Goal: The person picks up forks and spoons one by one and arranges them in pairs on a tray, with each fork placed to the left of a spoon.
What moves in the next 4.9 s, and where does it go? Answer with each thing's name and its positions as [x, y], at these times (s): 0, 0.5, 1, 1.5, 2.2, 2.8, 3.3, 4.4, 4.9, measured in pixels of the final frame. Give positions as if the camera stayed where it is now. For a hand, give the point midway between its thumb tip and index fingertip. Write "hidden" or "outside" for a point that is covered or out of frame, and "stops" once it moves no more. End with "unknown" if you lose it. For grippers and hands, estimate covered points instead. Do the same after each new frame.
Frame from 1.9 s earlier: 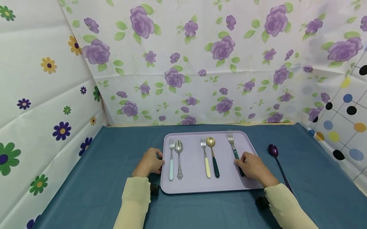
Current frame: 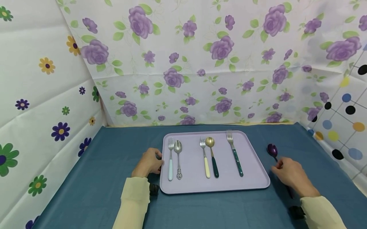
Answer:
long purple spoon: [280, 169] [280, 169] [281, 169] [281, 169] [281, 169] [280, 169] [277, 168] [270, 166] [268, 166]
right hand: [270, 168] [274, 170] [279, 175] [278, 177] [277, 177] [276, 177] [273, 176] [266, 173] [264, 173]

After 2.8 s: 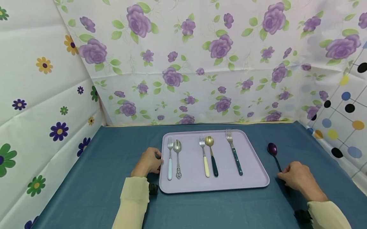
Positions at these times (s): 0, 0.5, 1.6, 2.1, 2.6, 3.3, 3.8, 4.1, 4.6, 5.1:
long purple spoon: [280, 168] [276, 167] [269, 165] [267, 164] [266, 163] [262, 161] [257, 158] [253, 156] [249, 156] [246, 157]
right hand: [275, 176] [272, 174] [265, 172] [264, 172] [262, 171] [258, 168] [254, 166] [251, 165] [246, 164] [244, 164]

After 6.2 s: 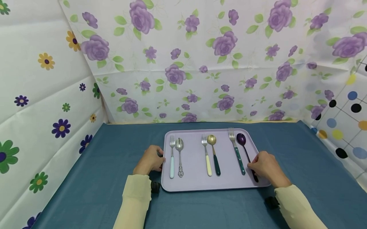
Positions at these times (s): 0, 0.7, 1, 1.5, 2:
long purple spoon: [248, 158] [247, 155] [246, 154] [246, 152] [245, 151]
right hand: [247, 167] [246, 163] [245, 162] [244, 161] [244, 160]

